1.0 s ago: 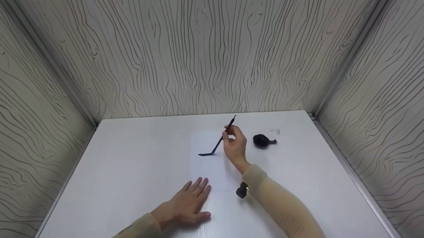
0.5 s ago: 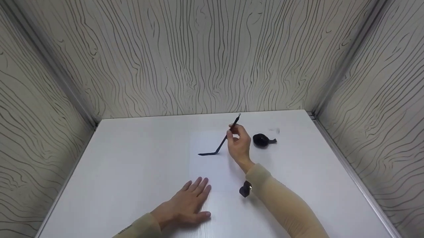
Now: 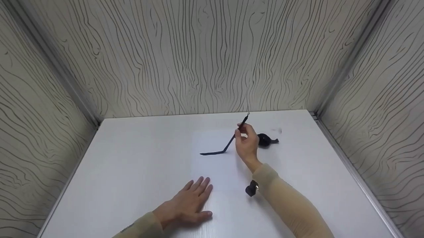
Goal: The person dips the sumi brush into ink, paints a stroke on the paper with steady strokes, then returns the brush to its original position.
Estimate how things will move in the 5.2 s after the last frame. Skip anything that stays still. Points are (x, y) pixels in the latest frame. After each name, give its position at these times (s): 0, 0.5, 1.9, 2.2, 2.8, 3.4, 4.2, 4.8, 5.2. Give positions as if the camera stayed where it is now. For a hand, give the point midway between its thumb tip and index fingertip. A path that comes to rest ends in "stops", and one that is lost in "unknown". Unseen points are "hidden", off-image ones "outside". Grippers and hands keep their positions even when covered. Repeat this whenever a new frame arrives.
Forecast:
black sumi brush: (236, 133) (240, 132) (244, 131) (248, 128) (266, 124) (284, 122) (287, 127) (277, 141) (276, 148)
right hand: (242, 133) (245, 133) (250, 131) (254, 129) (273, 124) (290, 124) (289, 132) (278, 151) (280, 160)

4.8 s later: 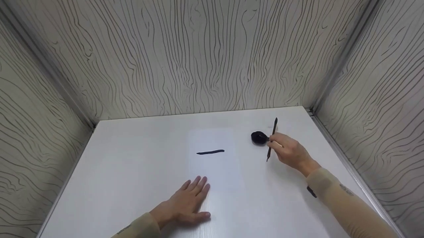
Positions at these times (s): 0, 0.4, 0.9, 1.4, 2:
black sumi brush: (272, 139) (272, 145) (272, 153) (273, 155) (273, 156)
right hand: (274, 148) (276, 157) (279, 164) (280, 167) (279, 169)

